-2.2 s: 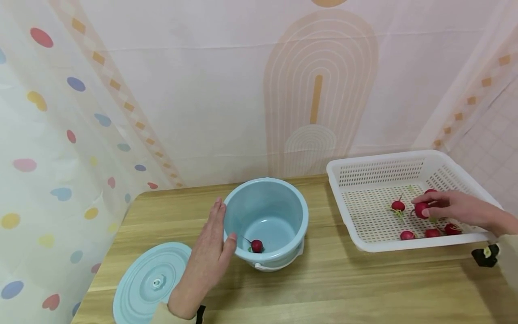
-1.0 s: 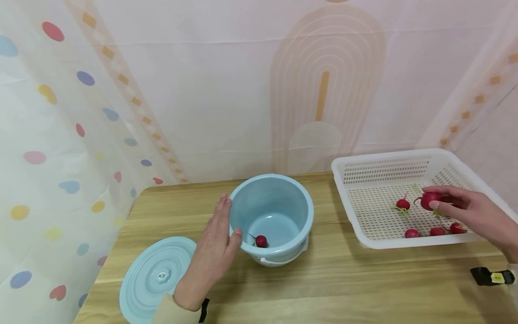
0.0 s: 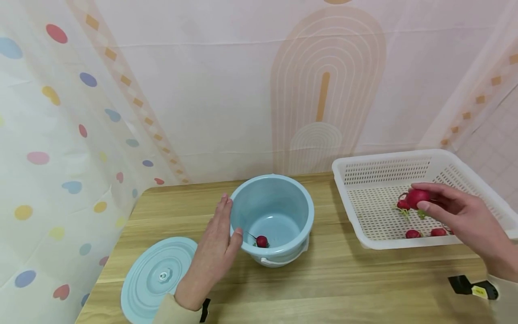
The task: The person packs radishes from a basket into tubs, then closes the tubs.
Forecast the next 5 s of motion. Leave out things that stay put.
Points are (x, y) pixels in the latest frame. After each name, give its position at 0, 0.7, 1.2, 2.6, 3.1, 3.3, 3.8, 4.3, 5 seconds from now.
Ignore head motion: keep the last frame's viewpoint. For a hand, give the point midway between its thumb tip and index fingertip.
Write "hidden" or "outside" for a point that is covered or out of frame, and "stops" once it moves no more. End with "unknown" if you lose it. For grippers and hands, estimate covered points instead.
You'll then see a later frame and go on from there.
red radish with curved root: (417, 199) (400, 200) (379, 205) (306, 212) (291, 210) (286, 209) (278, 211) (280, 240) (280, 240)
right hand: (402, 196) (385, 199) (365, 203) (291, 211) (275, 210) (270, 209) (262, 214) (259, 216) (305, 210)

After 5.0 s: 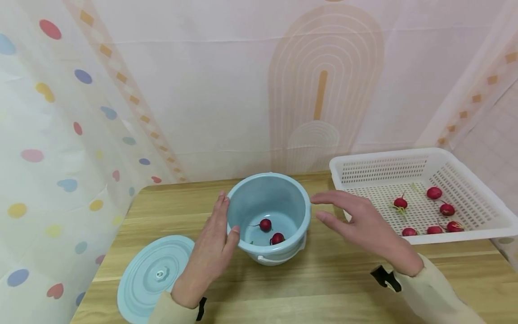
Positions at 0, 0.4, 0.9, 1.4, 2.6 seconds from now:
right hand: (302, 209) (332, 208) (366, 200) (380, 194) (400, 169)

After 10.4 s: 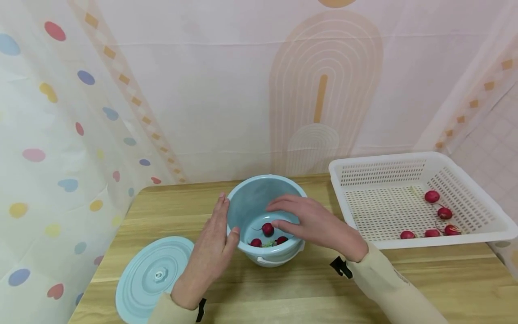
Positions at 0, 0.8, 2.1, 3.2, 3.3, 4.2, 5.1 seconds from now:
right hand: (258, 218) (308, 214) (383, 208) (391, 214) (391, 215) (389, 224) (384, 236)

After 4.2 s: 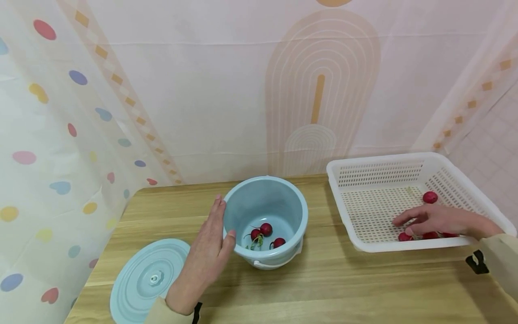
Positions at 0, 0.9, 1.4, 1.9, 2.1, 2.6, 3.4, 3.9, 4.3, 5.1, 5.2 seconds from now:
pinkish red radish: (405, 237) (403, 237) (402, 227) (401, 216) (400, 215) (391, 209) (375, 198) (359, 196) (339, 197) (290, 207) (286, 210)
right hand: (387, 225) (382, 238) (385, 226) (385, 217) (383, 215) (376, 209) (362, 200) (348, 199) (327, 201) (277, 212) (274, 213)

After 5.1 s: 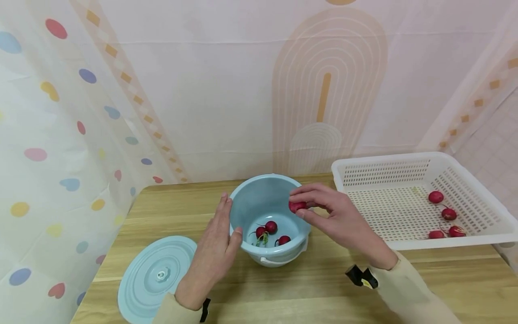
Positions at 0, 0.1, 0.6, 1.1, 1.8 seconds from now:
pinkish red radish: (298, 206) (294, 208) (292, 210) (288, 223) (288, 223)
right hand: (283, 210) (280, 211) (274, 215) (276, 213) (333, 206)

